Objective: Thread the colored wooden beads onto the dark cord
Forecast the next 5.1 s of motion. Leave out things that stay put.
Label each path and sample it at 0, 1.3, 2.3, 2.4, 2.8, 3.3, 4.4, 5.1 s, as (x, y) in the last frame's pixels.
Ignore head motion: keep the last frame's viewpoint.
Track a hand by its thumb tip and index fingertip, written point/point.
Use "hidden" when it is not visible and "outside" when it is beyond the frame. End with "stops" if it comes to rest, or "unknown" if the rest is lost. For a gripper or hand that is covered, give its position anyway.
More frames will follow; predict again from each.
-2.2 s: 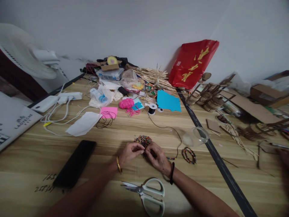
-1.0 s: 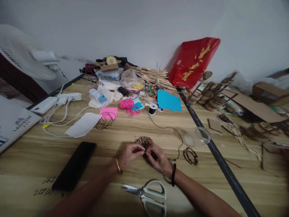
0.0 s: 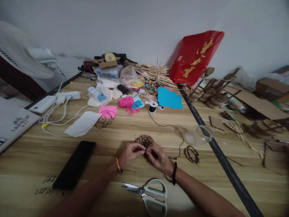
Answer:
left hand: (146, 153)/(146, 151) (146, 153)/(144, 155) (143, 148)/(142, 148) (141, 146)/(140, 147) (138, 143)/(138, 145) (134, 149)/(137, 149) (140, 150)/(143, 151) (142, 151)/(142, 151)
right hand: (147, 152)/(147, 154) (147, 159)/(149, 159) (148, 151)/(147, 153) (149, 151)/(147, 152) (154, 145)/(152, 146) (149, 150)/(148, 151) stops

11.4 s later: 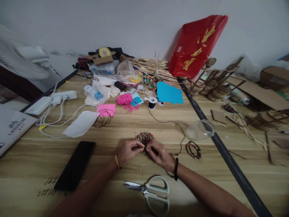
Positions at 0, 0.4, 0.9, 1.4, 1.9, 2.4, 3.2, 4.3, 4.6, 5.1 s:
right hand: (148, 149)/(147, 152) (148, 149)/(147, 152) (147, 150)/(146, 151) (146, 152)/(147, 153) (147, 153)/(147, 154) (146, 152)/(147, 153) (149, 148)/(148, 150) (151, 143)/(152, 145) (149, 147)/(150, 149) (147, 151)/(147, 153)

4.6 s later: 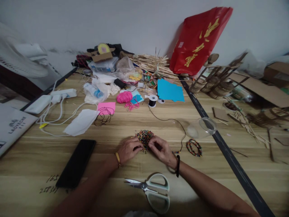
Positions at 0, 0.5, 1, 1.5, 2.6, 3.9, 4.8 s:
right hand: (150, 145)/(150, 147) (148, 149)/(147, 151) (148, 148)/(148, 151) (148, 148)/(148, 151) (147, 150)/(145, 151) (148, 150)/(147, 152) (149, 150)/(148, 152)

